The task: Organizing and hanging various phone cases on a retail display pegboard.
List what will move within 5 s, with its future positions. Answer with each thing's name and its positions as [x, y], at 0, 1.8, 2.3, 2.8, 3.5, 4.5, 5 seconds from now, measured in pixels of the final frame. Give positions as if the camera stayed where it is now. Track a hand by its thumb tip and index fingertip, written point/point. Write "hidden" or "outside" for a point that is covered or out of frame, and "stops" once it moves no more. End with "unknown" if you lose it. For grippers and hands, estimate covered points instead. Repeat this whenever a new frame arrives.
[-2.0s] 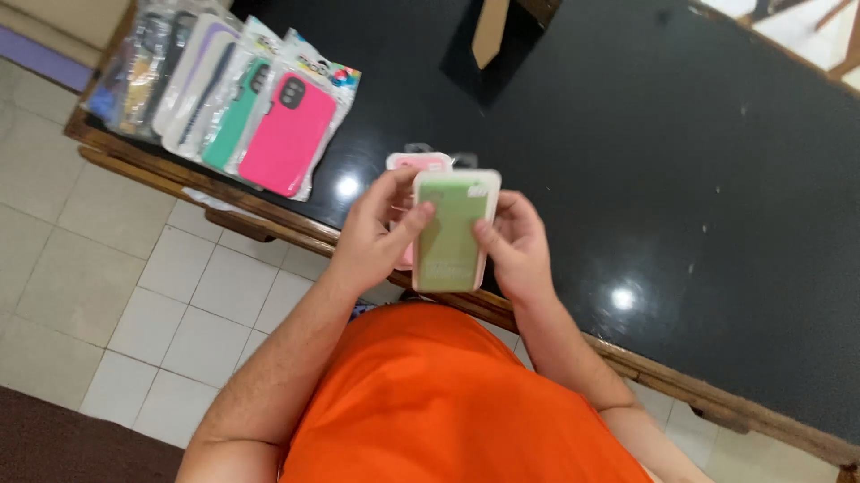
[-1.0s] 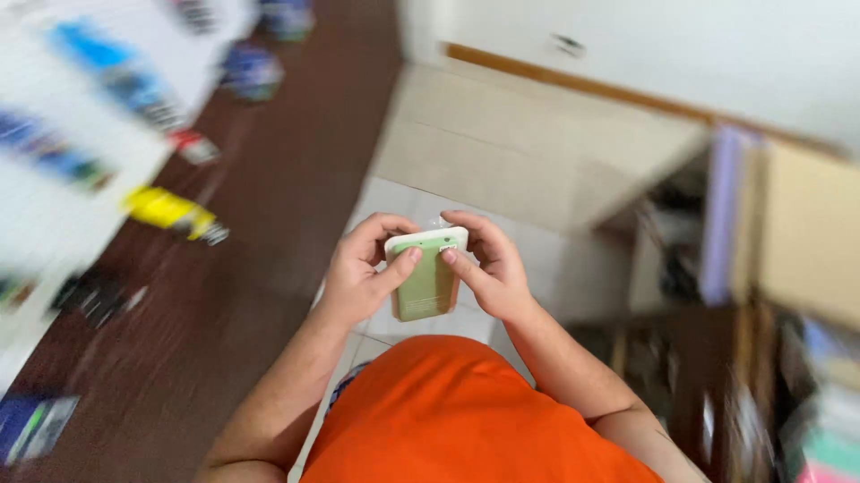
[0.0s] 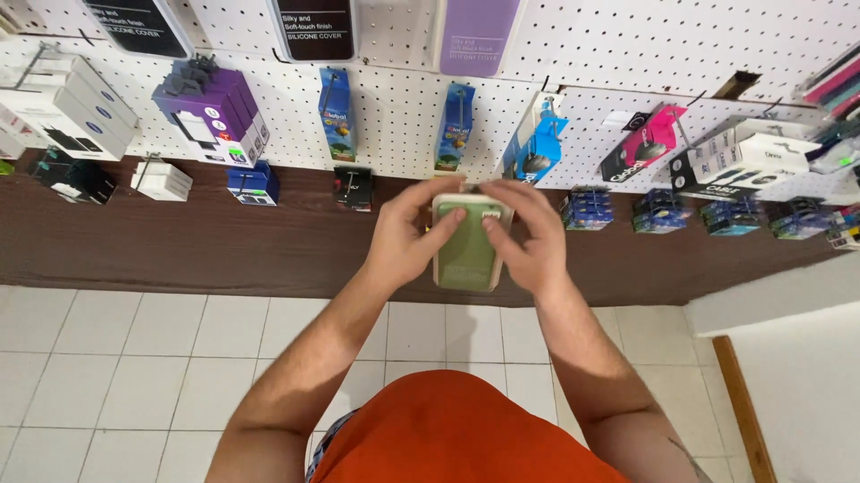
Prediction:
green phone case in package: [469, 243] [640, 64] [674, 42] [654, 17] stops
left hand: [462, 212]/[457, 181] [667, 7]/outside outside [649, 25]/outside [604, 439]/[623, 441] outside outside
right hand: [490, 219]/[485, 188] [701, 14]/outside outside [713, 26]/outside outside outside outside

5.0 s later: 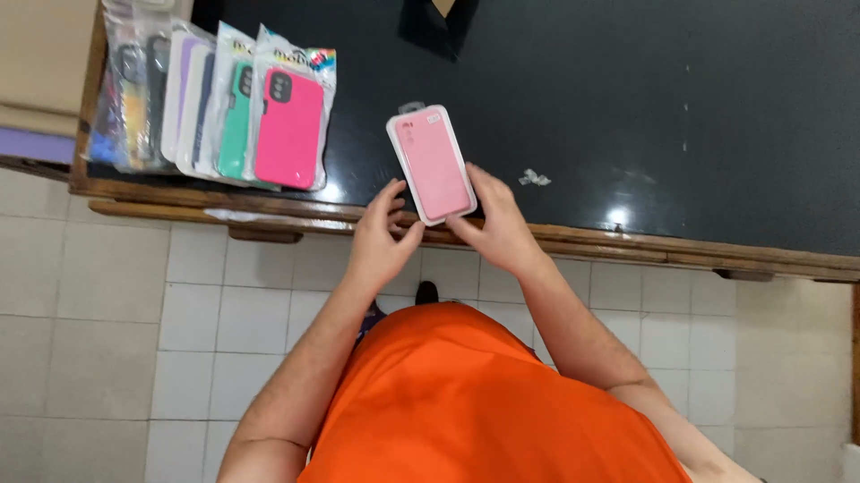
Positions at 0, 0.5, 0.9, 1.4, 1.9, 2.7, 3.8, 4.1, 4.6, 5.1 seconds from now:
light pink phone case in package: [431, 165] [451, 158] [444, 165] [452, 186] [279, 232] outside outside outside outside outside
left hand: [423, 226]/[404, 187] [424, 210]/[397, 169] [417, 204]/[412, 176] [438, 238]/[449, 205] [219, 299]/[229, 261] outside unknown
right hand: [445, 219]/[463, 168] [468, 209]/[492, 169] [466, 209]/[480, 172] [477, 193]/[443, 186] [304, 239]/[285, 224] outside unknown

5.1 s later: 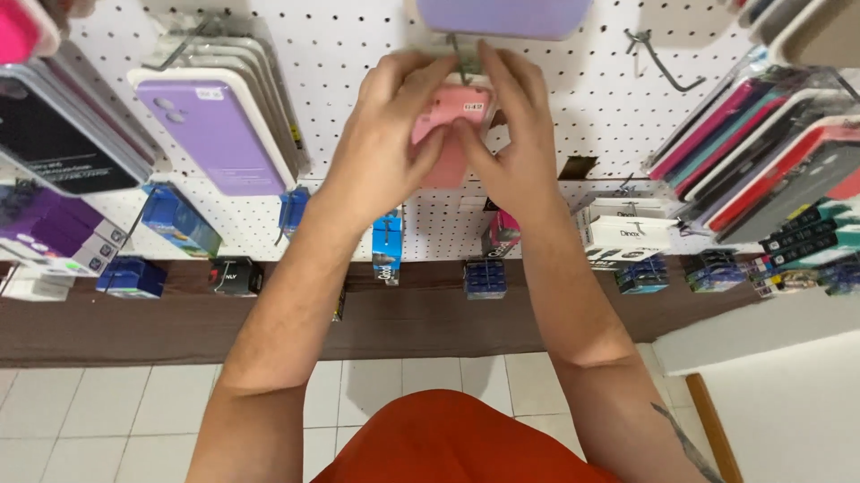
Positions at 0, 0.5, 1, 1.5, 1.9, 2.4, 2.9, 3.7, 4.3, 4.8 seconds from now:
light pink phone case in package: [450, 131] [482, 108] stops
left hand: [441, 127]/[451, 61] [382, 351]/[373, 330] outside outside outside outside outside outside outside outside
right hand: [466, 119]/[482, 50] [410, 308]/[409, 277] [341, 417]/[323, 411] outside outside outside outside outside outside outside

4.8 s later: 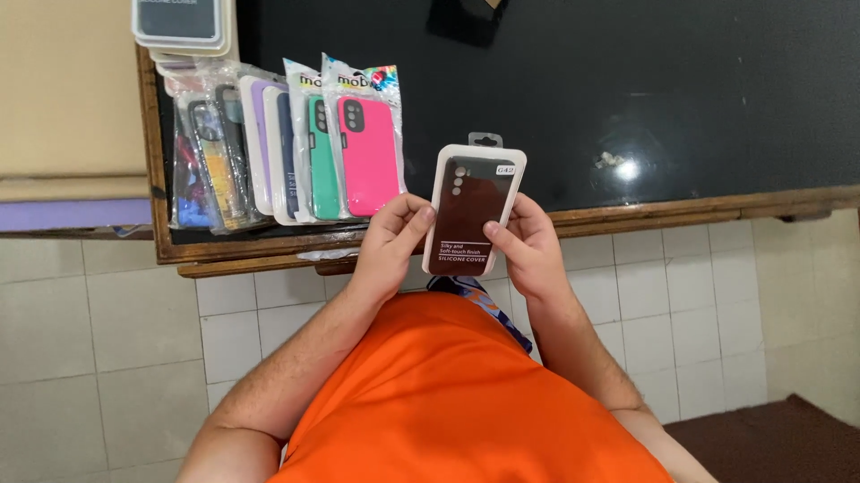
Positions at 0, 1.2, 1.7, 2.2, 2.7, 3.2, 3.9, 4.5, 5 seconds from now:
black phone case in package: [473, 212] [272, 422] outside outside outside hidden hidden hidden hidden
left hand: [436, 209]/[443, 218] [232, 461]/[191, 455] outside outside outside unknown
right hand: [482, 222]/[483, 198] [261, 408]/[218, 398] outside outside outside unknown

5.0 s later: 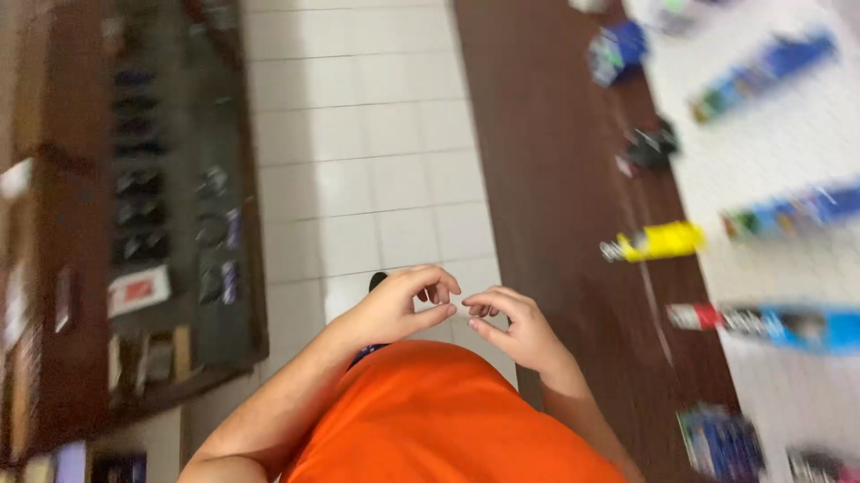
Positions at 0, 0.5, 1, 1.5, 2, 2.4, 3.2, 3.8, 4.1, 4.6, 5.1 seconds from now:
left hand: [452, 309]/[455, 297] [220, 281]/[212, 263] [30, 313]/[18, 302] outside outside outside outside outside outside outside outside
right hand: [473, 321]/[467, 306] [269, 265]/[255, 256] [80, 280]/[59, 282] outside outside outside outside outside outside outside outside

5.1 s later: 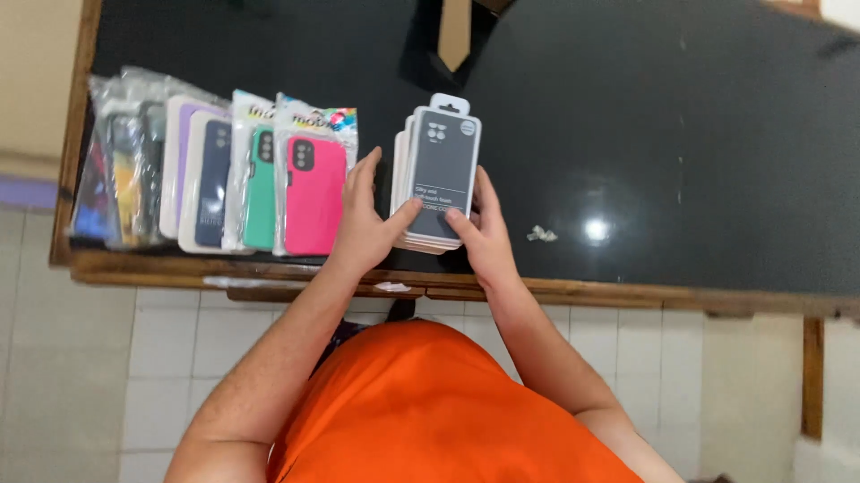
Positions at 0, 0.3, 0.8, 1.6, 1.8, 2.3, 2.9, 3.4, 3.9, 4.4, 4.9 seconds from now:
left hand: [418, 202]/[379, 150] [355, 270]/[323, 229] outside outside outside outside outside outside outside outside outside
right hand: [449, 208]/[484, 165] [432, 270]/[467, 205] outside outside outside outside outside outside outside outside outside

